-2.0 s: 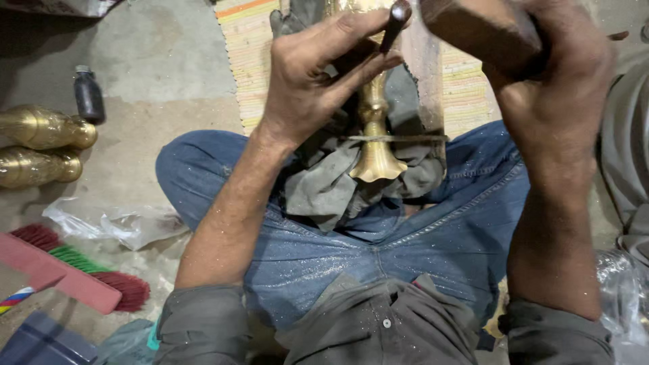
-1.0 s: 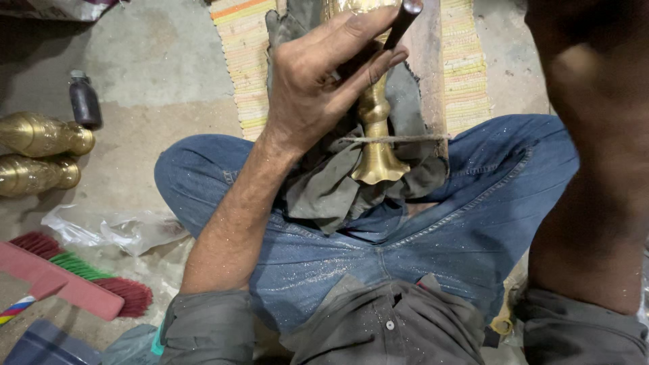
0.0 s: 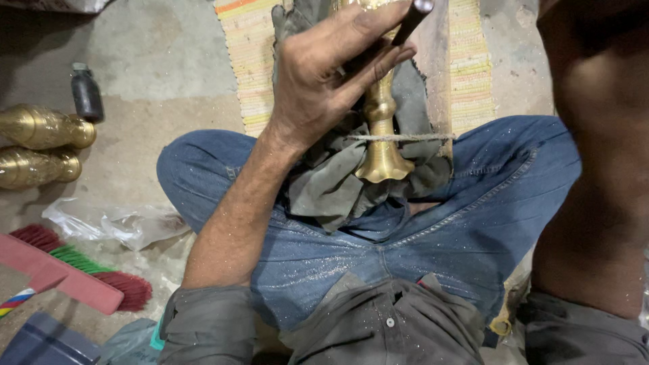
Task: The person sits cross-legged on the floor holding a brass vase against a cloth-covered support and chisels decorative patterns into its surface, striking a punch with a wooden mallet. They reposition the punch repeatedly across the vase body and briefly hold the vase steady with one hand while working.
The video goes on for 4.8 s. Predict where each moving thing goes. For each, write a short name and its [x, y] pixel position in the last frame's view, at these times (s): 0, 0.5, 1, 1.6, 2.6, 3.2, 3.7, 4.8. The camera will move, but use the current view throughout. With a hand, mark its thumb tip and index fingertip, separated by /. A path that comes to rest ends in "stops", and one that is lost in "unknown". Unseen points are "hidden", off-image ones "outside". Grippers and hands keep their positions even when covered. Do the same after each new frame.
steel engraving punch: [407, 27] [407, 28] [409, 29] [409, 32] [408, 40] [408, 32] [415, 31] [407, 44]
wooden block mallet: [588, 15] [587, 22] [554, 16] [591, 36] [508, 16] outside outside outside
left hand: [407, 61]/[406, 10] [404, 61]/[405, 8] [406, 64]/[410, 15] [409, 65]/[418, 17] [403, 64]/[407, 23] [411, 58]/[406, 12] [415, 64]/[413, 17] [413, 64]/[412, 22]
right hand: [564, 36]/[574, 25] [562, 39]/[571, 22] [558, 47]/[565, 26] [557, 56]/[566, 30] [554, 52]/[583, 18] [542, 33]/outside [550, 26]/outside [564, 27]/outside

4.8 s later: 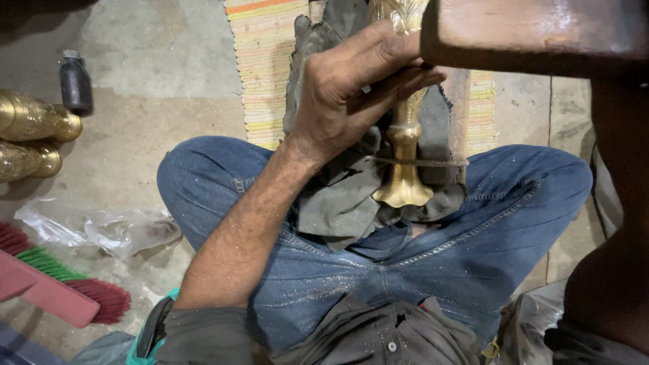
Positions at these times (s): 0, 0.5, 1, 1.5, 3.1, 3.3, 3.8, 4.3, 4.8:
steel engraving punch: [427, 66] [409, 61] [426, 61] [422, 55] [431, 56] [431, 57] [434, 61] outside [375, 29]
wooden block mallet: [542, 35] [522, 34] [516, 37] [606, 59] [604, 60] [601, 61] [595, 63] [421, 4] [455, 27]
engraved brass vase: [407, 94] [407, 94] [407, 94] [407, 94] [407, 94] [407, 94] [407, 94] [396, 77] [403, 69]
left hand: [430, 85]/[435, 46] [411, 82]/[415, 37] [417, 95]/[419, 58] [416, 89]/[416, 46] [420, 91]/[428, 45] [422, 91]/[432, 52] [421, 94]/[432, 53] outside [388, 59]/[370, 19]
right hand: [576, 65]/[610, 24] [561, 66]/[593, 28] [559, 67]/[578, 38] [557, 72]/[552, 67] [537, 78]/[556, 61] [526, 81]/[549, 64] [504, 91]/[540, 73] [396, 53]/[425, 4] [415, 43]/[413, 4]

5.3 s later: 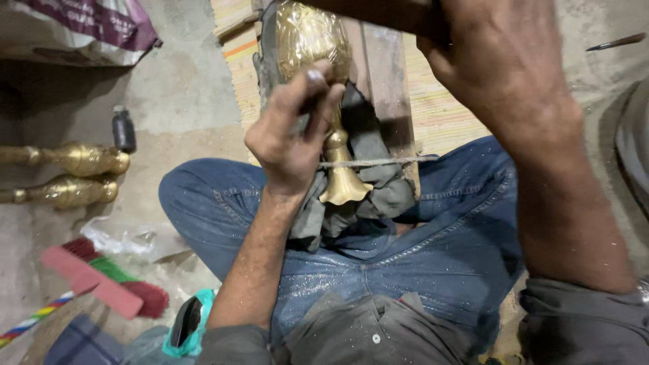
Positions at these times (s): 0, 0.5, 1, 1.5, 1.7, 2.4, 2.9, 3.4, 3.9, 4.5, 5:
steel engraving punch: [312, 93] hidden hidden hidden hidden hidden hidden [318, 80] [324, 79] [330, 78] [332, 75]
wooden block mallet: [401, 12] [347, 62] [349, 70] [359, 60] [362, 60] [362, 62] [367, 54] [385, 43] [453, 37] [398, 41] [460, 32]
left hand: [336, 92]/[316, 65] [311, 100]/[290, 88] [314, 106]/[289, 89] [319, 98]/[298, 81] [318, 98]/[297, 77] [327, 93]/[302, 73] [331, 90]/[307, 65] [333, 88]/[311, 66] [338, 89]/[306, 64] [344, 89]/[322, 63] [346, 92]/[326, 66]
right hand: [431, 34]/[450, 10] [442, 55]/[455, 55] [448, 47]/[462, 51] [467, 38]/[481, 55] [454, 49]/[468, 56] [454, 47]/[462, 54] [448, 49]/[454, 55] [448, 54]/[461, 55] [452, 50]/[459, 48] [458, 49]/[447, 41] [458, 51]/[456, 45]

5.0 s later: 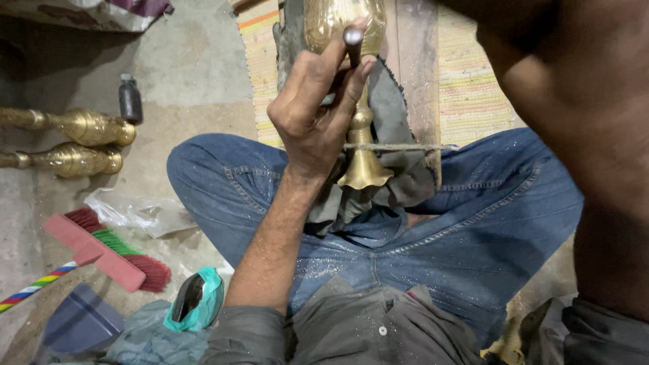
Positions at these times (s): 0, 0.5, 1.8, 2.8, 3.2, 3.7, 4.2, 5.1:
steel engraving punch: [354, 53] [356, 52] [356, 57] [372, 59] [372, 57] [371, 53] [374, 53] [376, 59]
wooden block mallet: [497, 12] [459, 16] [464, 1] outside [452, 3] outside [437, 3] [440, 1]
left hand: [367, 72]/[349, 42] [369, 73]/[350, 40] [368, 77]/[349, 45] [384, 81]/[370, 48] [385, 80]/[371, 47] [382, 78]/[365, 45] [386, 81]/[369, 46] [388, 81]/[371, 44]
right hand: [493, 34]/[491, 26] [492, 34]/[492, 22] [509, 8]/outside [509, 3]/outside [503, 12]/outside outside [499, 15]/outside [497, 7]/outside

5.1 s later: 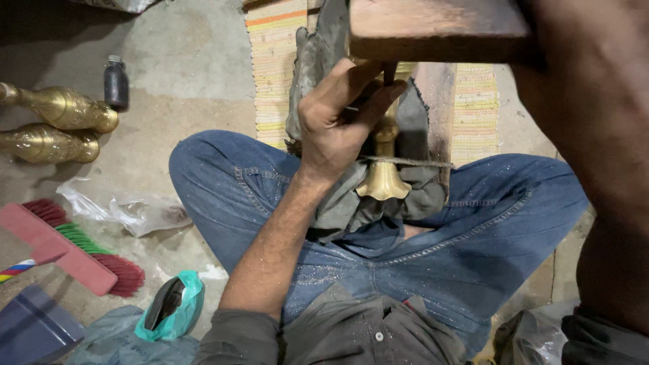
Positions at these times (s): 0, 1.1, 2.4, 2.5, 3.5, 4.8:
steel engraving punch: [389, 74] [254, 49] [377, 51] [377, 56] [372, 58] [374, 46]
wooden block mallet: [451, 28] outside [466, 18] [467, 23] [459, 27] [493, 27]
left hand: [397, 96]/[387, 59] [269, 54]/[255, 27] [381, 69]/[373, 33] [379, 70]/[373, 40] [384, 65]/[374, 35] [381, 67]/[373, 35]
right hand: [501, 41]/outside [405, 61]/outside [530, 49]/[540, 25] [538, 52]/[550, 29] [534, 52]/[547, 35] [526, 53]/[534, 44]

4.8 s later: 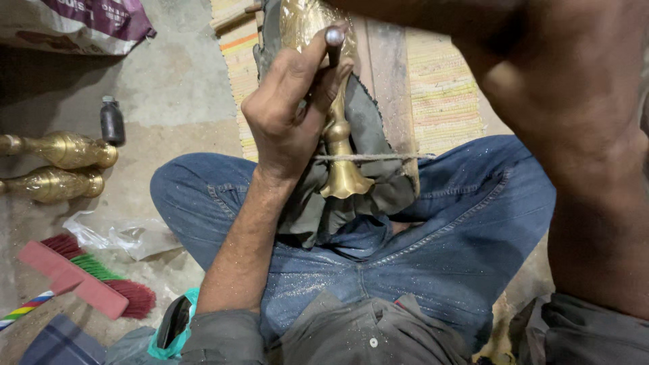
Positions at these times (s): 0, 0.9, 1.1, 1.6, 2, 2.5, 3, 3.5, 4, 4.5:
steel engraving punch: [334, 52] [332, 59] [332, 48] [333, 55] [334, 59] [328, 69] [334, 68] [340, 67] [345, 67] [348, 56]
wooden block mallet: [446, 14] [408, 29] [466, 18] [409, 30] [404, 24] [433, 26] [419, 34] [415, 30] [420, 28] [436, 16]
left hand: [346, 70]/[329, 41] [343, 71]/[322, 43] [344, 70]/[324, 39] [345, 71]/[334, 49] [347, 70]/[329, 41] [345, 84]/[328, 52] [359, 86]/[341, 54] [357, 81]/[344, 52] [358, 80]/[341, 47] [358, 80]/[341, 43]
right hand: [485, 34]/[489, 23] [477, 28]/[486, 40] [475, 24]/[487, 22] [481, 40]/[490, 32] [487, 32]/[487, 30] [469, 33]/[483, 15] [472, 17]/[473, 9] [476, 20]/[472, 25] [475, 26]/[485, 36] [466, 24]/[477, 26]

